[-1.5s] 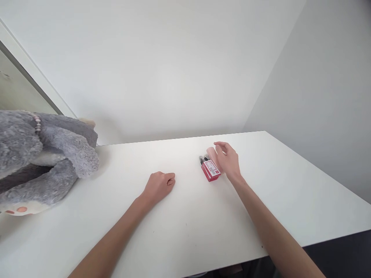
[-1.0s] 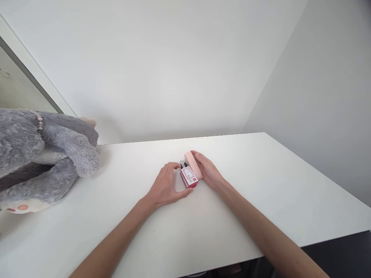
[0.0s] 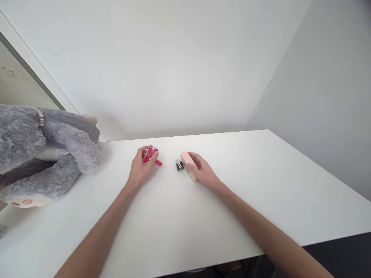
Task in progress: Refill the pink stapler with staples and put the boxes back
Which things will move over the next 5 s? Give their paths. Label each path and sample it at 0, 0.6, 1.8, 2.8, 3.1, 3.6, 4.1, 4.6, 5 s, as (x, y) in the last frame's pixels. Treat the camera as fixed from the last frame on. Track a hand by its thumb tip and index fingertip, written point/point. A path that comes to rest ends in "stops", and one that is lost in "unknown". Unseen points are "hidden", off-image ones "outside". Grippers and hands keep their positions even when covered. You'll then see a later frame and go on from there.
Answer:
red and white staple box: (148, 154) (149, 163) (146, 164) (130, 166) stops
red and white staple box: (153, 154) (157, 162) hidden hidden (144, 167) stops
red and white staple box: (158, 162) (163, 169) (165, 172) (131, 176) stops
black binder clips: (180, 164) (180, 164) (173, 168) (152, 161) (148, 159) stops
left hand: (156, 152)/(151, 148) (160, 167)/(155, 157) (176, 172)/(177, 167) (161, 161)/(162, 156) (178, 172)/(180, 167) (182, 171)/(179, 171) stops
right hand: (187, 165)/(186, 153) (185, 171)/(182, 158) (186, 171)/(182, 159) (182, 174)/(179, 166) (184, 171)/(182, 164) stops

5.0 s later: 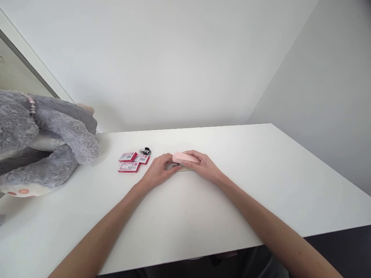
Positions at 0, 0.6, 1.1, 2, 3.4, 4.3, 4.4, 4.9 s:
pink stapler: (185, 159) (186, 159) (187, 160) (187, 162) (186, 166) (185, 170) stops
left hand: (181, 166)/(179, 165) (182, 166)/(180, 165) (184, 169)/(180, 169) (185, 170)/(182, 165) (183, 170)/(186, 171) (183, 171)/(187, 174) stops

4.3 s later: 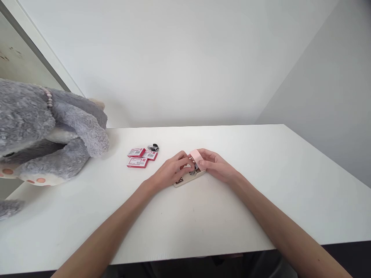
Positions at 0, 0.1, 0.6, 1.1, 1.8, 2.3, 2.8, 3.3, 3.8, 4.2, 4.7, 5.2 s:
pink stapler: (194, 167) (194, 167) (193, 168) (194, 167) (199, 153) (195, 153) (194, 154) (191, 154) (179, 144) (164, 139) (149, 141) (149, 142)
black binder clips: (154, 148) (154, 148) (154, 148) (154, 148) (154, 148) (154, 148) (154, 148) (154, 148) (154, 148) (154, 148) (146, 150) (147, 151)
small strip of metal staples: hidden hidden hidden (190, 160) (180, 151) (183, 155) (189, 157) (206, 144) stops
left hand: (192, 168)/(195, 171) (192, 169)/(195, 171) (193, 170)/(195, 172) (190, 157)/(188, 160) (180, 146)/(177, 151) (184, 149)/(182, 152) (190, 153)/(184, 154) (198, 171)/(198, 170) (190, 167)/(199, 157) (180, 158)/(184, 149) (174, 157)/(170, 144) (174, 156)/(168, 142)
right hand: (199, 161)/(190, 155) (199, 161)/(190, 155) (200, 160)/(191, 156) (200, 157)/(193, 152) (201, 149)/(200, 142) (194, 155)/(192, 146) (190, 163)/(188, 151) (204, 146)/(204, 145) stops

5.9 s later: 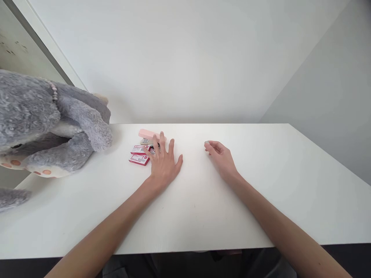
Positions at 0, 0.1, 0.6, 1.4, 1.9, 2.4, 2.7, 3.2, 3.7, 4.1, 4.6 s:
red and white staple box: (139, 150) (139, 150) (146, 152) (152, 152) (147, 151) stops
red and white staple box: (154, 152) hidden hidden hidden hidden hidden hidden (182, 157) (190, 158) (190, 158) (194, 158)
left hand: (180, 155)/(174, 139) (179, 155)/(172, 139) (187, 159)/(182, 144) (187, 161)/(185, 146) (185, 159)/(182, 145) (188, 162)/(188, 148) (188, 161)/(186, 147) (183, 158)/(181, 149) (192, 161)/(187, 149) (196, 162)/(187, 147) (198, 163)/(190, 148)

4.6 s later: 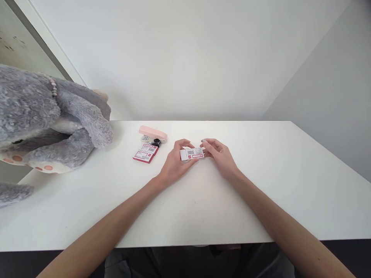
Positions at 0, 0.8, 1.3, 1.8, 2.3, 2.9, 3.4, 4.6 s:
small strip of metal staples: (203, 141) (199, 144) (196, 150) hidden hidden hidden hidden hidden
left hand: (198, 160)/(190, 144) (193, 158)/(193, 148) (195, 157)/(195, 150) (197, 159)/(196, 149) (197, 159)/(197, 150) (199, 161)/(200, 152) (198, 160)/(196, 153) (165, 148)/(172, 138)
right hand: (204, 141)/(201, 144) (199, 148)/(197, 146) (196, 154)/(194, 148) (199, 147)/(195, 148) (197, 149)/(196, 148) (194, 154)/(195, 148) (202, 143)/(199, 148) (201, 145)/(199, 149)

